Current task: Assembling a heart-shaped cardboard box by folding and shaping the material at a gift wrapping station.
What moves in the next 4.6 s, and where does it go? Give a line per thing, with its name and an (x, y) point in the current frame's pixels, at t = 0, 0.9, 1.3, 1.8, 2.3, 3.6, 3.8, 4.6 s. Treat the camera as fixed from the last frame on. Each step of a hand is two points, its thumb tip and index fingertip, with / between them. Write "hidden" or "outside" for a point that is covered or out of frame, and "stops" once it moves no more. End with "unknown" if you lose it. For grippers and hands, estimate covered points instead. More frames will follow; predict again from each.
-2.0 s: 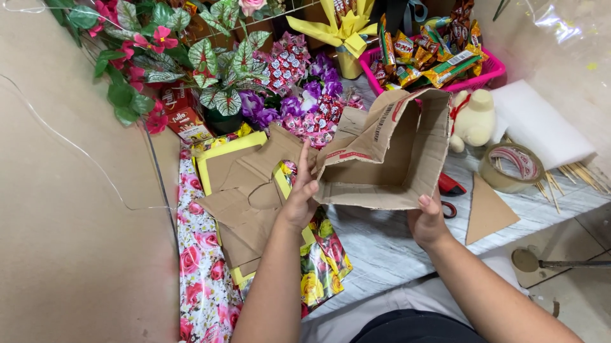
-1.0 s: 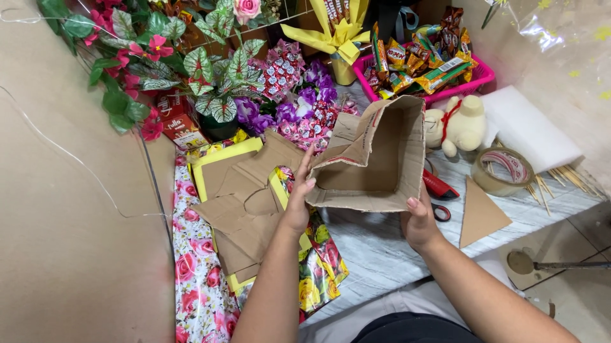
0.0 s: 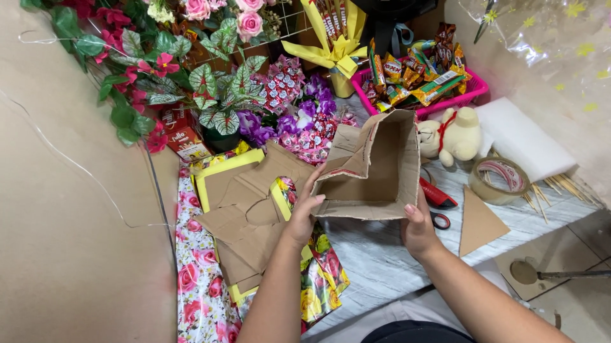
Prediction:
heart-shaped cardboard box: (368, 170) (368, 171) (364, 174) (368, 174) (355, 176) (369, 171) (372, 171) (386, 174)
left hand: (327, 198)/(324, 164) (301, 189)/(315, 166) (293, 203)/(298, 158) (318, 201)/(317, 161) (302, 183)/(305, 162) (325, 192)/(327, 167) (331, 202)/(331, 169) (346, 229)/(345, 172)
right hand: (411, 203)/(411, 169) (406, 209)/(412, 171) (401, 215)/(410, 172) (402, 211)/(414, 169) (384, 220)/(403, 168) (414, 202)/(411, 166) (424, 193)/(409, 167) (444, 181)/(420, 150)

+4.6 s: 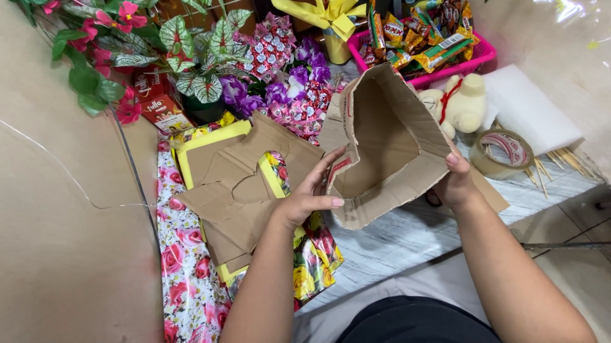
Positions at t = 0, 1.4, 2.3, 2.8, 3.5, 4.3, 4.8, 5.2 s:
left hand: (341, 208)/(340, 146) (333, 187)/(321, 137) (331, 186)/(323, 137) (328, 183)/(327, 141) (332, 180)/(335, 146) (334, 184)/(336, 143) (334, 185)/(327, 140) (335, 183)/(319, 135)
right hand: (448, 155)/(421, 122) (435, 175)/(416, 132) (433, 175)/(411, 137) (433, 175)/(412, 135) (431, 177)/(413, 132) (432, 176)/(419, 135) (433, 173)/(417, 134) (432, 171)/(418, 134)

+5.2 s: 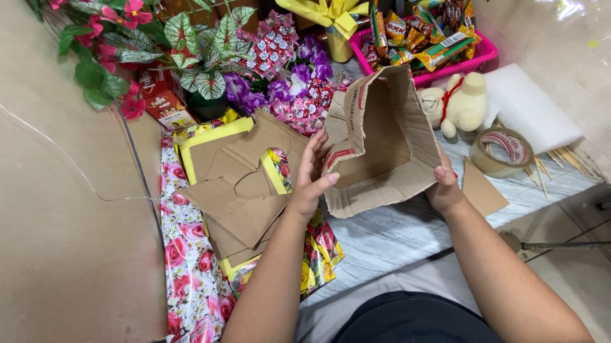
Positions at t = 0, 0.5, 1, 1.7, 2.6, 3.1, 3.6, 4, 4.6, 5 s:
heart-shaped cardboard box: (381, 144) (379, 145) (377, 144) (378, 144) (378, 145) (378, 148) (378, 147) (376, 146) (364, 156) (360, 160)
left hand: (337, 178)/(322, 131) (337, 181)/(323, 131) (332, 175)/(333, 138) (333, 171)/(337, 144) (332, 172)/(341, 147) (333, 174)/(343, 148) (335, 172)/(340, 145) (334, 171)/(339, 145) (316, 169)/(326, 143) (312, 171)/(323, 141)
right hand: (433, 168)/(421, 131) (430, 169)/(418, 133) (432, 169)/(419, 132) (430, 174)/(417, 135) (431, 173)/(415, 135) (431, 174)/(413, 136) (432, 174)/(414, 133) (432, 174)/(419, 130) (406, 199)/(409, 135) (402, 216)/(413, 137)

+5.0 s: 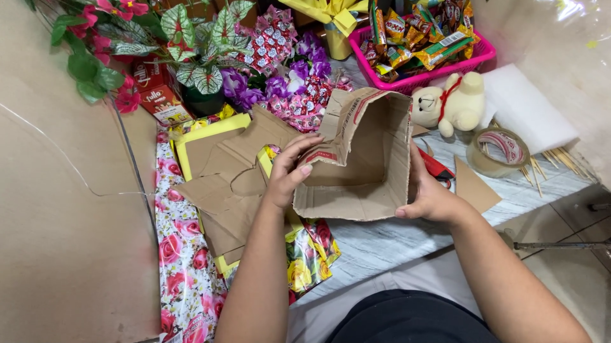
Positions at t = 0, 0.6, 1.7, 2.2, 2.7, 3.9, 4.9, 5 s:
left hand: (310, 168)/(321, 139) (312, 170)/(320, 138) (301, 152)/(309, 129) (309, 166)/(309, 127) (311, 172)/(316, 133) (312, 170)/(317, 142) (311, 167)/(317, 151) (311, 167)/(317, 151)
right hand: (399, 215)/(411, 136) (397, 211)/(408, 136) (395, 178)/(397, 130) (391, 212)/(401, 142) (395, 217)/(402, 135) (393, 217)/(395, 137) stops

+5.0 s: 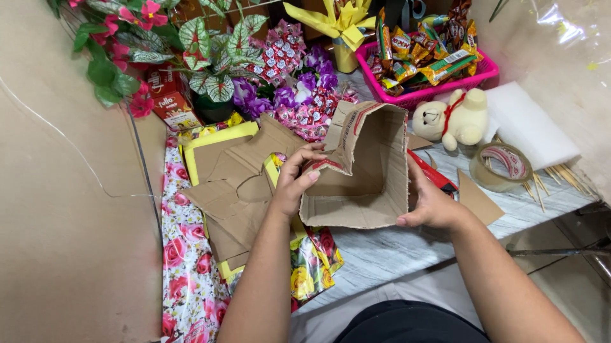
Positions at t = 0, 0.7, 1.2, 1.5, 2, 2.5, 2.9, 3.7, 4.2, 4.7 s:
right hand: (396, 224)/(401, 146) (397, 222)/(401, 152) (395, 220)/(391, 155) (395, 221)/(392, 154) (396, 224)/(404, 132) (397, 224)/(400, 133) (397, 224)/(399, 136) (395, 228)/(398, 138) (396, 225)/(399, 137) (393, 230)/(394, 141)

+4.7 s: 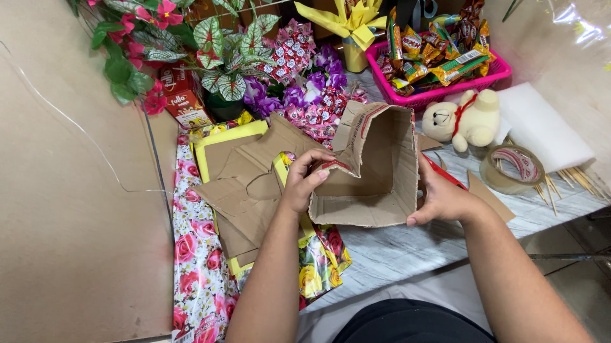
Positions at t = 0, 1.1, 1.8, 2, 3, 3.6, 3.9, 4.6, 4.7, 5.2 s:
heart-shaped cardboard box: (368, 168) (368, 167) (367, 168) (367, 167) (369, 168) (373, 166) (373, 167) (378, 156) stops
left hand: (325, 172)/(331, 160) (328, 173)/(335, 154) (329, 173)/(336, 154) (329, 173)/(336, 153) (325, 166)/(333, 153) (324, 172)/(333, 146) (330, 206)/(332, 145) (328, 163)/(319, 130) (321, 160)/(312, 131) (315, 160)/(311, 131)
right hand: (402, 232)/(404, 142) (402, 231)/(403, 144) (402, 229)/(404, 145) (404, 229)/(405, 146) (404, 226)/(405, 150) (411, 216)/(418, 149) (413, 215)/(420, 148) (403, 214)/(422, 147) (400, 213)/(422, 146) (397, 217)/(422, 148)

